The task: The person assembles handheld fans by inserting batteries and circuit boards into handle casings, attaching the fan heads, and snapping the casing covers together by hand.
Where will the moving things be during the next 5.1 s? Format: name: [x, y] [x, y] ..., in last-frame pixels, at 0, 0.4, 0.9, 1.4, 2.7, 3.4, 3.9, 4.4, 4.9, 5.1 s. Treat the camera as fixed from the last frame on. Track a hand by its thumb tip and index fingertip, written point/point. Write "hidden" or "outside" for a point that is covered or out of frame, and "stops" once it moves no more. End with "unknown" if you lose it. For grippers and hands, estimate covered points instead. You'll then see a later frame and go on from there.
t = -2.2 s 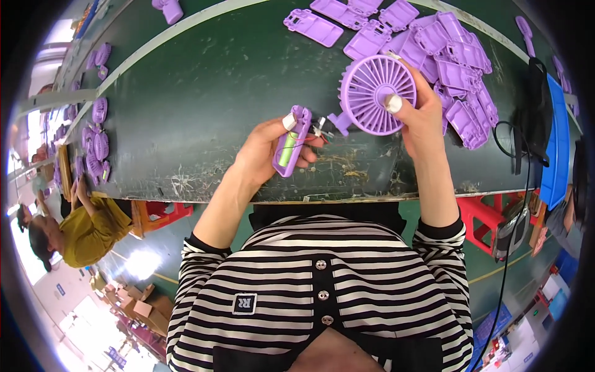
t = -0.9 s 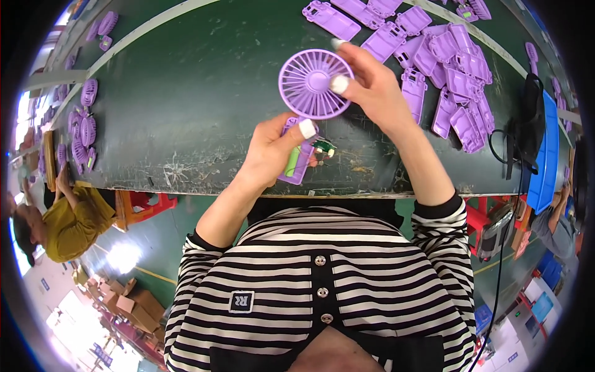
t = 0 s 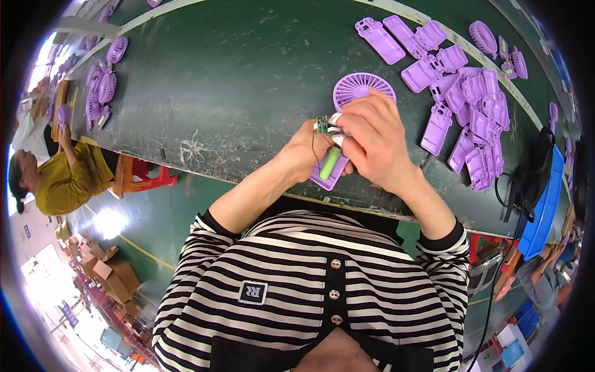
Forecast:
purple round fan head: [363, 93] [361, 92] [344, 82] [344, 86] [346, 89] [346, 93] [347, 98] stops
purple handle casing with green battery: [331, 165] [331, 163] [335, 150] [339, 154] [337, 160] [341, 164] [340, 167] stops
small green circuit board: [326, 126] [326, 127] [333, 144] [341, 143] [345, 129] [342, 143] [343, 148] stops
left hand: [345, 130]/[350, 137] [348, 130]/[353, 140] [334, 113]/[348, 119] [339, 116]/[348, 123] [331, 113]/[344, 123] [336, 120]/[347, 130] [341, 139]/[348, 140] [342, 140]/[348, 143] [343, 139]/[347, 143] [343, 132]/[349, 139]
right hand: [346, 136]/[343, 124] [343, 136]/[343, 129] [349, 153]/[350, 147] [355, 151]/[356, 145] [364, 138]/[361, 131] [360, 150]/[357, 140] [360, 154]/[356, 143] [359, 152]/[358, 146] stops

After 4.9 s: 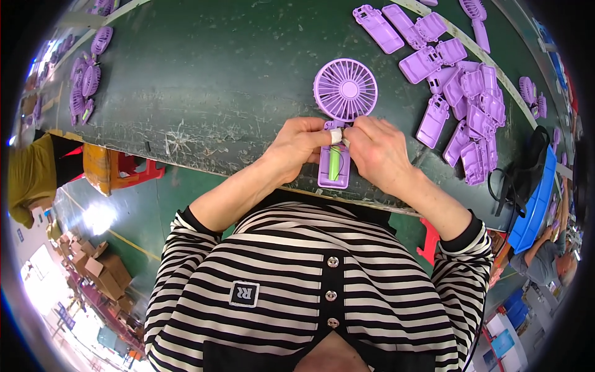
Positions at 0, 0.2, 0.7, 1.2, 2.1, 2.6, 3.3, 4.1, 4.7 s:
purple round fan head: [346, 89] [346, 89] [335, 81] [315, 65] [308, 74] [311, 76] [315, 77] [318, 76] [320, 77]
purple handle casing with green battery: [335, 159] [335, 161] [335, 153] [332, 133] [322, 142] stops
small green circuit board: [338, 140] [336, 140] [337, 136] [328, 118] [318, 123] [322, 125] [326, 128] hidden hidden
purple handle cover: [378, 29] [378, 29] [378, 29] [378, 29] [378, 29] [358, 49] [368, 144] [330, 139] [331, 141]
left hand: [337, 130]/[341, 133] [338, 121]/[343, 129] [337, 127]/[341, 126] [328, 112]/[331, 106] [316, 113]/[324, 114] [316, 114]/[325, 116] [316, 102]/[330, 115] [319, 99]/[335, 112] [333, 114]/[340, 117]
right hand: [353, 144]/[354, 139] [354, 144]/[355, 138] [350, 138]/[350, 133] [340, 138]/[360, 114] [374, 70]/[386, 48] [371, 67]/[369, 35] [361, 161]/[384, 128] [324, 154]/[344, 116] [325, 155]/[346, 119]

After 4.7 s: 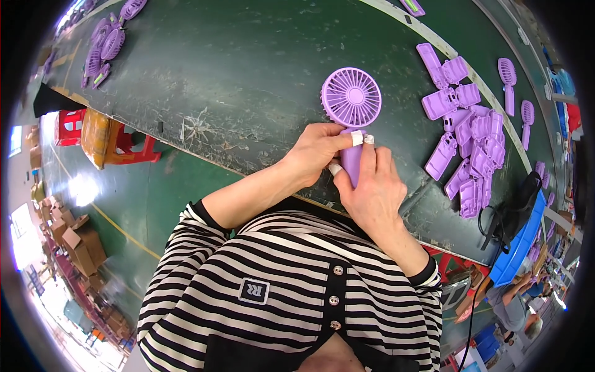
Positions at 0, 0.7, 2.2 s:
purple handle casing with green battery: [344, 160] [343, 162] [351, 170]
right hand: [343, 170]/[369, 141] [338, 177]/[371, 142] [349, 169]/[352, 176]

